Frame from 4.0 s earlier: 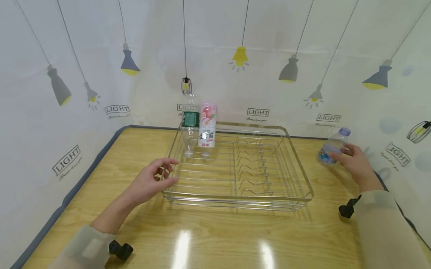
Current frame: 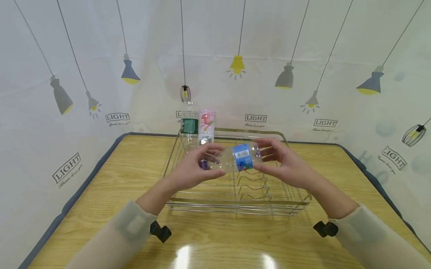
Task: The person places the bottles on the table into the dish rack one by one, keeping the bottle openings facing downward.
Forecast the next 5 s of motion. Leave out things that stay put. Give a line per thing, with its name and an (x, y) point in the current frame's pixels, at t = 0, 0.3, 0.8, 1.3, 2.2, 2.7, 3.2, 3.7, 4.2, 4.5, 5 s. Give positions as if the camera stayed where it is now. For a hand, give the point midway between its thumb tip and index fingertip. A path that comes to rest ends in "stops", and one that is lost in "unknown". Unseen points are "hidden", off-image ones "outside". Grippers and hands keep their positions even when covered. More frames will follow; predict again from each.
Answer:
small clear bottle with blue label: (233, 158) (233, 157) (234, 156) (231, 153) (230, 153) (237, 131) (236, 117) (231, 110) (226, 110) (222, 112) (219, 113)
left hand: (225, 160) (226, 160) (229, 161) (228, 157) (226, 156) (208, 160) (182, 162) (175, 168) (179, 174) stops
right hand: (252, 152) (251, 145) (242, 138) (234, 141) (233, 140) (240, 120) (239, 106) (235, 100) (230, 100) (225, 103) (223, 104)

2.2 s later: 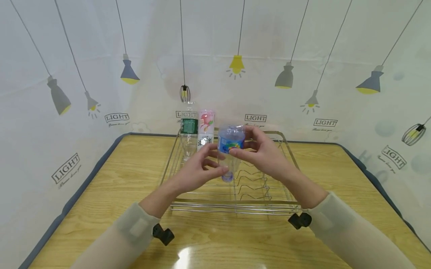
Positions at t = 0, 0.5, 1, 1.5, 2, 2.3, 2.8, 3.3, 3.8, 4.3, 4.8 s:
small clear bottle with blue label: (230, 152) (237, 131) (236, 117) (231, 110) (226, 110) (222, 111) (218, 113) (224, 119) (224, 131) (223, 137) (223, 137)
left hand: (225, 156) (208, 160) (182, 162) (174, 168) (179, 174) stops
right hand: (233, 140) (239, 120) (239, 105) (235, 99) (230, 100) (225, 103) (223, 104) (227, 110) (227, 122) stops

